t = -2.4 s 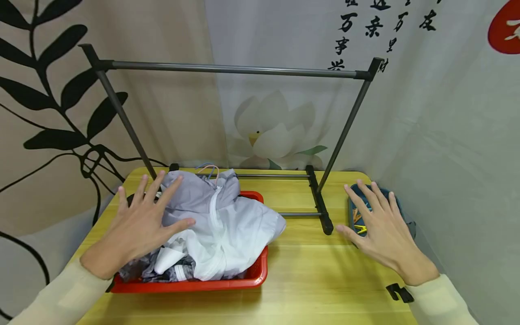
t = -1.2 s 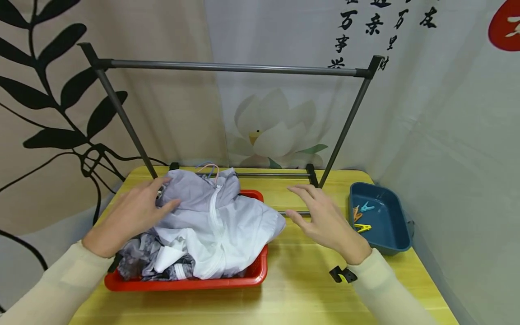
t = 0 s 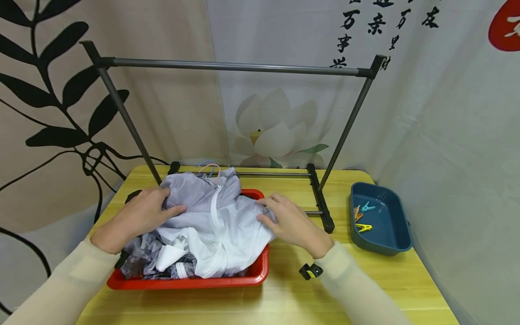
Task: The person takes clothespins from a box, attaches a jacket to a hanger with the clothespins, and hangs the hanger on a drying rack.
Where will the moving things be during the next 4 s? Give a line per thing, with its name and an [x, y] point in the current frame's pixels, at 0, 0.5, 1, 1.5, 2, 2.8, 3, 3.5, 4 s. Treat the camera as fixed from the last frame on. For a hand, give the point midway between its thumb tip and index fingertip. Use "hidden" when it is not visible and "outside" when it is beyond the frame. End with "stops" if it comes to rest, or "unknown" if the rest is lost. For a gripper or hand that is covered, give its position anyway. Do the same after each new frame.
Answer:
lavender and white zip jacket: [217, 222] [217, 222] [217, 218] [214, 212] [210, 208] [217, 217] [217, 217] [212, 213] [201, 201]
pink clothes hanger: [218, 173] [218, 171] [215, 158] [229, 148] [243, 143] [251, 157] [249, 153] [237, 145] [212, 124]
left hand: [174, 206] [174, 205] [169, 199] [155, 193] [152, 186] [179, 185] [182, 179] [179, 175] [154, 150]
right hand: [252, 210] [257, 209] [270, 204] [266, 199] [263, 186] [256, 181] [254, 181] [259, 183] [279, 185]

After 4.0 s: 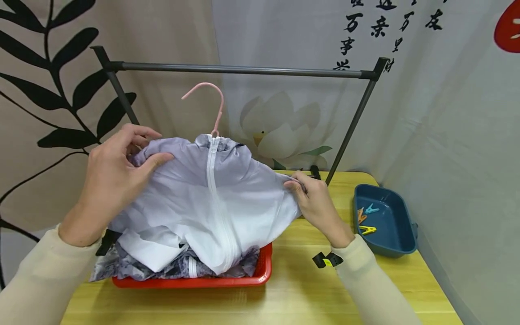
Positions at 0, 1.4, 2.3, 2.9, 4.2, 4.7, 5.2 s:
lavender and white zip jacket: [206, 200] [213, 202] [213, 202] [216, 199] [218, 205] stops
pink clothes hanger: [217, 125] [247, 129] [254, 128] [258, 127] [244, 131] [239, 131] [236, 130]
left hand: [160, 150] [151, 164] [155, 159] [144, 154] [161, 181] [156, 183] [154, 185]
right hand: [283, 185] [294, 190] [298, 188] [300, 190] [304, 186] [321, 183] [338, 181]

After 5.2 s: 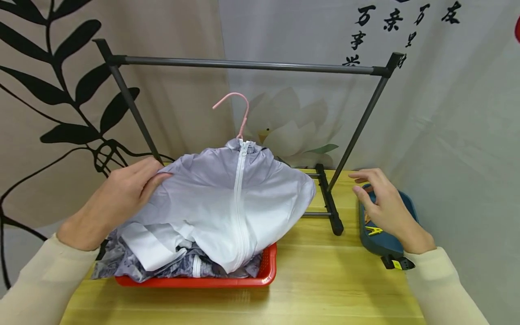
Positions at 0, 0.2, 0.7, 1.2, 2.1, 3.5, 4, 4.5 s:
pink clothes hanger: [242, 128] [241, 129] [243, 130] [242, 131] [241, 132] [244, 136] stops
yellow clothespin: [374, 230] [374, 230] [374, 230] [374, 230] [374, 230] [373, 232] [375, 224] [372, 214]
right hand: [346, 182] [352, 182] [364, 186] [373, 187] [368, 219] [369, 234] [372, 227] [366, 215]

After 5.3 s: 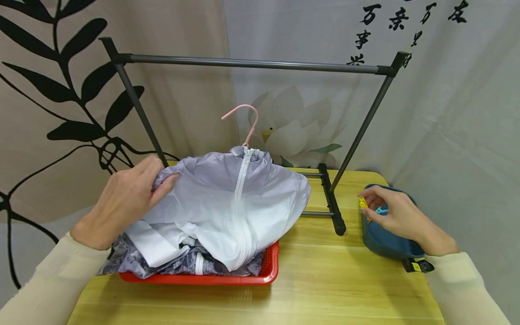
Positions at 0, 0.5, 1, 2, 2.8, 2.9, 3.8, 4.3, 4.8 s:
pink clothes hanger: [249, 137] [248, 137] [250, 139] [252, 136] [253, 136] [253, 136] [257, 132] [258, 135] [259, 139]
yellow clothespin: [363, 203] [352, 197] [335, 197] [307, 186] [258, 172] [252, 171] [214, 165] [205, 167] [199, 170]
left hand: [160, 183] [161, 182] [161, 184] [166, 181] [170, 182] stops
right hand: [354, 205] [343, 199] [328, 199] [298, 189] [253, 173] [245, 172] [209, 164] [201, 165] [192, 166]

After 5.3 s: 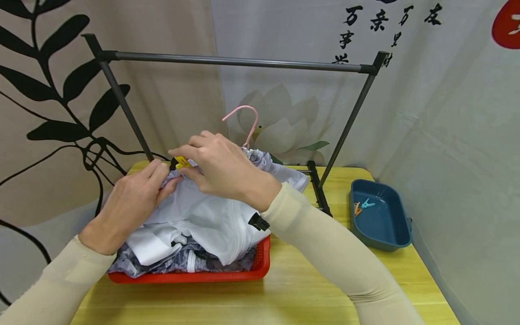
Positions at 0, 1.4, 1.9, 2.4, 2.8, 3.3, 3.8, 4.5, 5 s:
pink clothes hanger: [249, 138] [244, 132] [238, 132] [233, 131] [228, 129] [224, 127] stops
yellow clothespin: [182, 163] [180, 163] [176, 161] [171, 160] [168, 159] stops
left hand: [166, 182] [162, 177] [157, 173] [155, 172] [154, 173] [150, 174] stops
right hand: [172, 164] [219, 159] [255, 160] [297, 159] [322, 164] [337, 172] [349, 174] [365, 182] [370, 190]

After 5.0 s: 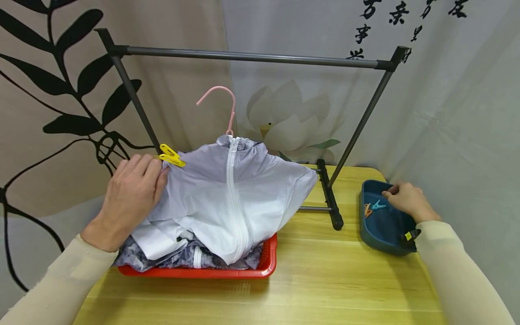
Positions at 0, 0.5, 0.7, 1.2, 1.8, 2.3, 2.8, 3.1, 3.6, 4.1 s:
right hand: [383, 193] [379, 200] [378, 200] [376, 202] [375, 204] [377, 205] [379, 206] [379, 206] [380, 203] [379, 198]

